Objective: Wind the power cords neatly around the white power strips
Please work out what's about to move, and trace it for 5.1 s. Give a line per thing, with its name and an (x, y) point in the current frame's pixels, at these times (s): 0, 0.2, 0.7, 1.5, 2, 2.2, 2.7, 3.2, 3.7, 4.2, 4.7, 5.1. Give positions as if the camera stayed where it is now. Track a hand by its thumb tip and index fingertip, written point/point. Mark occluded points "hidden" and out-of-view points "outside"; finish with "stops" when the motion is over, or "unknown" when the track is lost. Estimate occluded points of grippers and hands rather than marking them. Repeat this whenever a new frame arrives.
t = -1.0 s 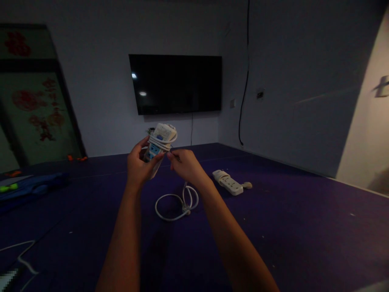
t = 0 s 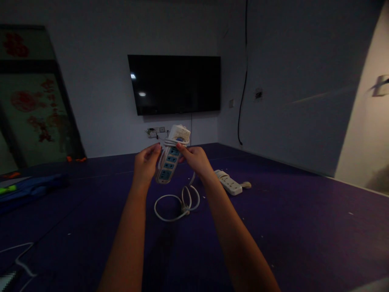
white power strip with blue sockets and cord: (171, 154) (170, 158) (172, 157) (167, 151) (167, 148) (169, 148) (175, 149) (177, 154) (172, 150) (167, 150) (169, 146) (178, 145)
left hand: (162, 145)/(163, 145) (163, 145)/(170, 153) (165, 148)/(176, 155) (171, 151)/(168, 163) (172, 154)/(170, 155) (175, 155)/(170, 152) (178, 158)/(163, 150) (181, 161)/(177, 158) (176, 161)/(174, 158) (171, 159)/(169, 156) (174, 156)/(164, 152) (178, 159)/(166, 150)
right hand: (176, 144)/(180, 162) (173, 150)/(180, 165) (174, 147)/(181, 162) (188, 149)/(185, 160) (180, 152)/(179, 158) (175, 153)/(180, 162) (169, 151)/(180, 161) (176, 146)/(183, 159) (180, 147)/(179, 158) (183, 151)/(184, 157) (172, 149)/(177, 157) (171, 149)/(174, 150)

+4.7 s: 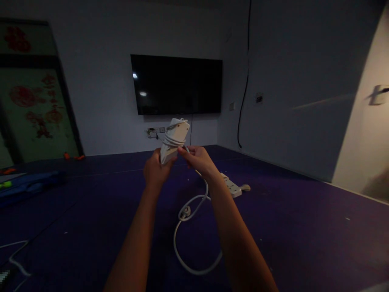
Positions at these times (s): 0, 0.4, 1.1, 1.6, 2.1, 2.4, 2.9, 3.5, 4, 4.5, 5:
white power strip with blue sockets and cord: (172, 146) (180, 145) (180, 151) (180, 150) (179, 148) (178, 147) (171, 147) (156, 148) (160, 149) (158, 148) (158, 145)
left hand: (176, 156)/(166, 152) (180, 159)/(169, 150) (172, 148)/(179, 154) (180, 153)/(169, 136) (184, 158)/(164, 137) (184, 154)/(171, 135) (167, 143)/(175, 143) (152, 143)/(159, 145) (148, 140)/(166, 145) (149, 142)/(164, 150) (163, 145)/(155, 137)
right hand: (175, 149)/(180, 157) (174, 149)/(177, 150) (177, 155)/(181, 157) (180, 153)/(181, 156) (178, 154)/(179, 155) (178, 150)/(182, 155) (188, 154)/(179, 153) (186, 143)/(183, 152) (194, 135)/(186, 142) (183, 145)/(180, 154) (172, 155)/(174, 165)

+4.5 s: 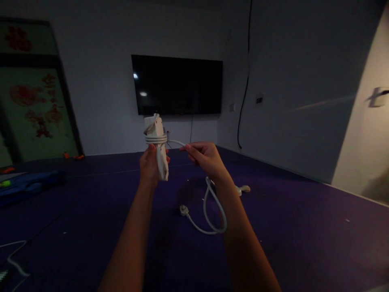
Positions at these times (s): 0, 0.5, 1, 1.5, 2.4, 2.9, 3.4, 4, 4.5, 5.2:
white power strip with blue sockets and cord: (159, 148) (159, 145) (158, 145) (163, 142) (172, 142) (163, 143) (171, 145) (186, 147) (172, 150) (152, 151)
left hand: (150, 141)/(165, 150) (164, 145)/(156, 137) (166, 147)/(144, 138) (164, 151)/(149, 135) (179, 150)/(163, 139) (172, 150)/(156, 139) (170, 158)/(161, 148) (181, 153)/(176, 143) (165, 147)/(172, 153) (154, 149)/(153, 156)
right hand: (184, 145)/(180, 154) (172, 155)/(175, 165) (169, 157)/(178, 167) (165, 152)/(181, 166) (177, 143)/(182, 160) (184, 144)/(176, 157) (162, 152)/(174, 167) (184, 141)/(189, 158) (171, 153)/(175, 158) (172, 157)/(170, 151)

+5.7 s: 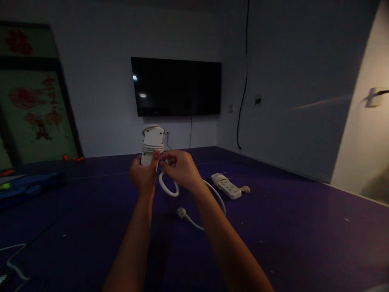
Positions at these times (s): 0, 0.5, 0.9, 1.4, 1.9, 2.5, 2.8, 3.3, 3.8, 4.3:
white power strip with blue sockets and cord: (151, 152) (163, 150) (164, 149) (124, 156) (138, 154) (178, 177) (182, 181) (184, 186) (189, 179) (183, 162)
left hand: (157, 154)/(149, 158) (159, 159)/(148, 148) (157, 159)/(153, 152) (130, 152)/(125, 165) (145, 157)/(134, 167) (179, 183)/(166, 182) (181, 186)/(170, 185) (182, 190)/(172, 190) (187, 189)/(174, 185) (184, 164)/(179, 168)
right hand: (161, 165)/(156, 161) (161, 166)/(157, 164) (159, 167)/(155, 164) (150, 178)/(149, 156) (196, 137)/(192, 139) (214, 146)/(211, 151) (204, 152)/(200, 150) (187, 163)/(186, 163) (184, 158)/(183, 163) (180, 156)/(179, 161)

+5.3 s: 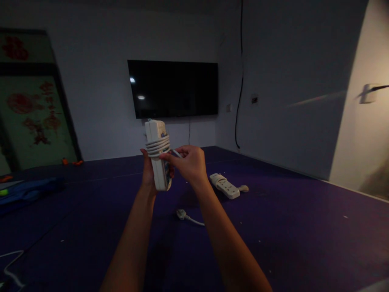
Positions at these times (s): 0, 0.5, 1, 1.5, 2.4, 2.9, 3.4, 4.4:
white power strip with blue sockets and cord: (159, 156) (159, 158) (156, 157) (157, 155) (144, 151) (150, 151) (163, 149) (143, 149)
left hand: (142, 147)/(173, 153) (145, 152)/(173, 150) (146, 155)/(170, 155) (146, 152)/(166, 155) (129, 148)/(155, 148) (151, 152)/(156, 153) (151, 148)/(158, 142) (138, 147)/(143, 154)
right hand: (160, 154)/(170, 159) (162, 154)/(169, 157) (156, 154)/(163, 158) (156, 156)/(162, 155) (149, 161)/(146, 153) (154, 156)/(153, 155) (159, 152)/(161, 156) (155, 158)/(156, 161)

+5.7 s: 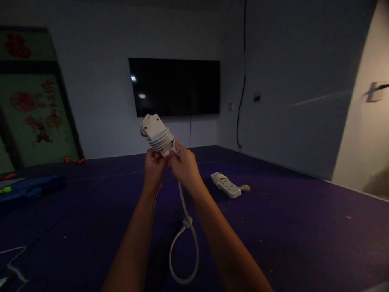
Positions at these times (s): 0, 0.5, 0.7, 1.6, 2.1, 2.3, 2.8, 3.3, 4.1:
white power strip with blue sockets and cord: (161, 143) (156, 142) (157, 142) (172, 144) (172, 144) (164, 151) (158, 151) (151, 149) (160, 145)
left hand: (172, 153)/(161, 149) (167, 155)/(154, 152) (167, 154)/(157, 154) (174, 156)/(169, 161) (163, 150)/(155, 141) (165, 149)/(167, 147) (161, 147)/(157, 147) (153, 146)/(149, 149) (165, 153)/(148, 147)
right hand: (169, 152)/(167, 144) (162, 153)/(157, 151) (157, 156)/(156, 149) (162, 150)/(168, 151) (170, 143)/(171, 150) (166, 149)/(171, 160) (165, 150)/(171, 163) (169, 147)/(165, 156) (149, 157)/(160, 161)

